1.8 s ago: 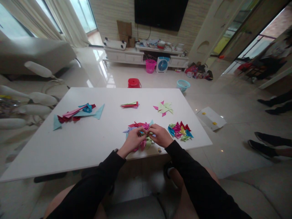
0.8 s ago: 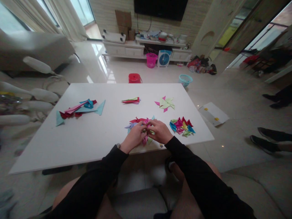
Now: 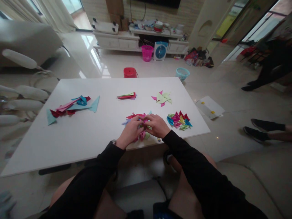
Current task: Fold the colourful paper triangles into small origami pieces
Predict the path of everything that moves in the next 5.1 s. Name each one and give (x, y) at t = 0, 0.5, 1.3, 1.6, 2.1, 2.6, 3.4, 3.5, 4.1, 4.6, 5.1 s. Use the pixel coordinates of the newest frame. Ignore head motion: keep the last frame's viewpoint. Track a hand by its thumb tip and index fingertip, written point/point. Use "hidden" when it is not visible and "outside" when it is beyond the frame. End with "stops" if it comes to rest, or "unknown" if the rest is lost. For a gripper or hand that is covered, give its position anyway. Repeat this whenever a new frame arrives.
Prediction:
left hand: (144, 127)/(146, 127) (144, 128)/(144, 128) (143, 128)/(144, 129) (142, 128)/(143, 130) (143, 129)/(143, 129) (143, 128)/(143, 129) (142, 128)/(142, 129) (142, 127)/(142, 129) (144, 129)/(142, 130) (149, 128)/(148, 127) (149, 130)/(148, 128)
right hand: (144, 128)/(142, 126) (144, 128)/(143, 125) (143, 128)/(141, 125) (142, 128)/(141, 126) (143, 128)/(141, 126) (143, 128)/(142, 126) (142, 127)/(141, 126) (142, 127)/(141, 126) (154, 124)/(152, 119) (149, 128)/(146, 121) (151, 131)/(148, 129)

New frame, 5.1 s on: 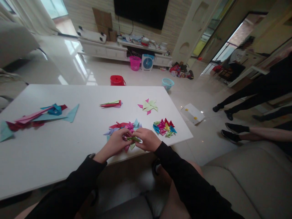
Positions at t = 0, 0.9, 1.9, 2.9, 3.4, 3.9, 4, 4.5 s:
light green folded paper: (134, 139) (134, 137) (157, 121) stops
red folded paper: (17, 126) (17, 126) (17, 126) (17, 126) (23, 127) (19, 130) (18, 131) (113, 134)
left hand: (133, 140)/(132, 138) (133, 140)/(133, 136) (119, 138)/(121, 135) (32, 134)/(32, 128) (41, 131)/(40, 128) unknown
right hand: (135, 141)/(132, 139) (136, 138)/(135, 139) (161, 119)/(159, 118) (137, 132)/(137, 133) (137, 130)/(136, 132) (137, 132)/(137, 133) (137, 132)/(137, 133) (136, 130)/(136, 131)

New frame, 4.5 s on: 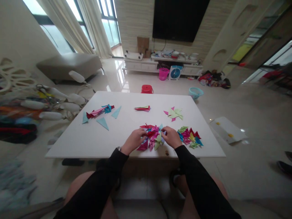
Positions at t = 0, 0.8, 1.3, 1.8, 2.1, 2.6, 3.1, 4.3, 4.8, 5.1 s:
red folded paper: (145, 131) (152, 132) (153, 133) (154, 133) (154, 134) (176, 125) (192, 132) stops
bright blue folded paper: (108, 110) (108, 110) (108, 110) (108, 110) (108, 110) (108, 110) (108, 110) (108, 110) (108, 110) (117, 111)
left hand: (147, 135)/(150, 136) (148, 135)/(152, 135) (151, 136)/(153, 135) (152, 136)/(153, 137) (153, 137)/(154, 137) (153, 134)/(156, 131) (152, 133)/(155, 130) (121, 121)/(119, 119) unknown
right hand: (163, 132)/(162, 132) (153, 135)/(152, 134) (154, 134)/(153, 136) (153, 137)/(153, 137) (154, 137)/(154, 137) (178, 126)/(177, 128) (194, 132)/(194, 133) (175, 126)/(174, 126) (170, 126)/(170, 127) (170, 126)/(170, 126)

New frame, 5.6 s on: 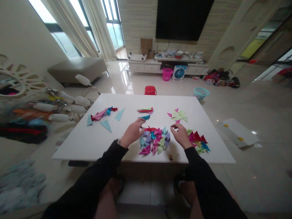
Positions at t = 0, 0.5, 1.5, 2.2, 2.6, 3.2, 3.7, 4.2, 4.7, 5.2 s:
bright blue folded paper: (145, 117) (159, 129) (156, 131) (156, 133) (158, 133) (157, 135) (157, 134) (158, 136) stops
left hand: (143, 128)/(146, 124) (154, 139)/(160, 135) (155, 131)/(155, 129) (157, 135)/(159, 132) (156, 137)/(158, 134) (156, 137)/(158, 135) (156, 137)/(158, 136) (155, 137)/(156, 138) (155, 139)/(156, 138) (156, 140)/(157, 139)
right hand: (171, 128)/(171, 129) (161, 133)/(161, 129) (160, 134)/(158, 133) (159, 135)/(157, 136) (159, 136)/(157, 137) (158, 137)/(157, 138) (157, 137)/(156, 138) (158, 138)/(158, 136) (158, 140)/(157, 138) (158, 140)/(157, 140)

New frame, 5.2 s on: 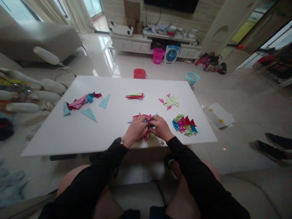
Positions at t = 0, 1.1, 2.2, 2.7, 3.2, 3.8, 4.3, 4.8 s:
bright blue folded paper: (149, 123) (182, 121) stops
red folded paper: (98, 96) (98, 96) (98, 96) (99, 96) (101, 96) (148, 117) stops
left hand: (148, 127)/(149, 126) (142, 121)/(145, 118) (103, 106)/(101, 106) unknown
right hand: (149, 126)/(149, 126) (185, 123)/(185, 123) (148, 124)/(147, 125) (151, 124)/(150, 126) (151, 123)/(150, 125) (156, 114)/(154, 116) (148, 115)/(148, 114) (148, 120)/(149, 118)

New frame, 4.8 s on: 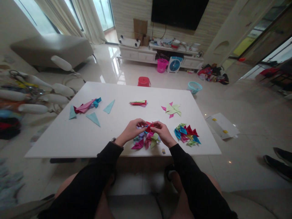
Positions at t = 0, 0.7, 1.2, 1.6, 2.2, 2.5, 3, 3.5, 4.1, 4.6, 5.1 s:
red folded paper: (149, 126) (150, 125) (150, 125) (151, 126) (152, 125) (151, 126) (169, 124) (192, 133) (190, 134) stops
bright blue folded paper: (96, 103) (96, 103) (96, 103) (96, 103) (96, 103) (96, 103) (96, 103) (96, 103) (96, 103) (100, 102) (106, 100)
right hand: (150, 128)/(151, 126) (149, 128)/(152, 123) (149, 128)/(150, 125) (151, 127)/(151, 124) (153, 127)/(152, 124) (152, 129)/(150, 129) (172, 124)/(170, 126) (195, 138)/(193, 137) (165, 130)/(165, 129) (159, 128)/(158, 128) (158, 127)/(158, 129)

